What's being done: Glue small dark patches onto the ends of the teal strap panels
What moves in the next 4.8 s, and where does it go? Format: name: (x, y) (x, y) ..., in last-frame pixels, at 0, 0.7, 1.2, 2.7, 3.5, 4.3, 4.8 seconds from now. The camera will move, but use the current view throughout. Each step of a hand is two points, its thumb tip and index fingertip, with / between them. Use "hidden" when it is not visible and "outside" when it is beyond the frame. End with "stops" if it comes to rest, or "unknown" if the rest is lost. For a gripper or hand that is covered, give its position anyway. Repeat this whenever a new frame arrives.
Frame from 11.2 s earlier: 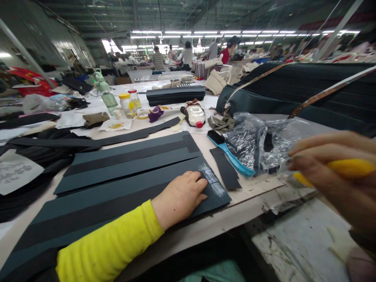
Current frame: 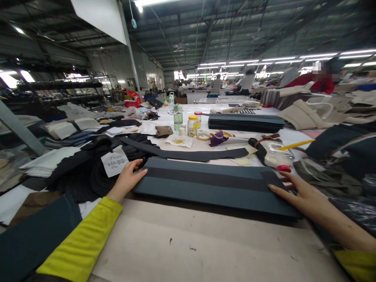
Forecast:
small dark patch: (273, 181) (272, 179) (270, 177) hidden hidden (256, 169) hidden
stack of teal panels with dark stripes: (210, 185) (210, 184) (211, 181) (203, 176) stops
bunch of long dark strips: (185, 155) (185, 155) (185, 155) (202, 152) (196, 154) (183, 130) (196, 168)
left hand: (149, 168)/(145, 161) (151, 195)/(170, 182) (150, 187)/(172, 178) (197, 157)/(196, 154) (196, 155)/(194, 150) (138, 129)/(145, 119) (155, 181)/(160, 160)
right hand: (273, 183)/(277, 172) (269, 213)/(244, 188) (263, 207)/(243, 185) (217, 149)/(220, 149) (199, 151)/(203, 151) (207, 129)/(208, 135) (233, 174)/(232, 165)

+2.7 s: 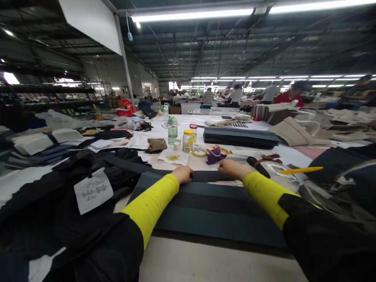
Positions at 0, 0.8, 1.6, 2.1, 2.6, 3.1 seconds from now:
bunch of long dark strips: (200, 175) (193, 176) (181, 154) (196, 199) (189, 203) (184, 202)
left hand: (194, 180)/(193, 175) (193, 177)/(190, 171) (125, 151)/(135, 138) (143, 222)/(150, 189) (159, 239)/(165, 203) outside
right hand: (216, 171)/(219, 170) (196, 172)/(200, 172) (207, 156)/(208, 160) (239, 209)/(235, 193) unknown

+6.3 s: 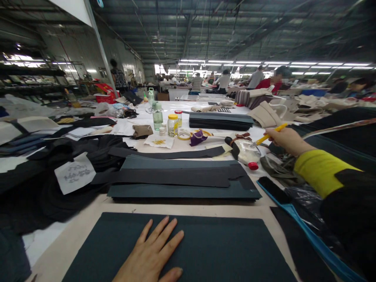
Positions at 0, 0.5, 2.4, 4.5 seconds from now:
yellow-handled glue brush: (270, 134) (270, 131) (130, 216) hidden
left hand: (177, 271)/(186, 236) (178, 270)/(185, 235) outside (190, 186)/(191, 183)
right hand: (264, 131)/(267, 135) (266, 128)/(273, 134) (102, 238)/(139, 207) unknown

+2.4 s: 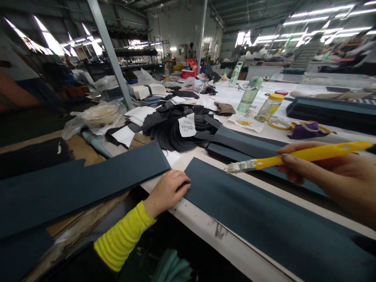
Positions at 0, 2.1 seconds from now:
long dark strip: (253, 147) (263, 151)
left hand: (189, 185)/(191, 181) (311, 171)/(313, 169)

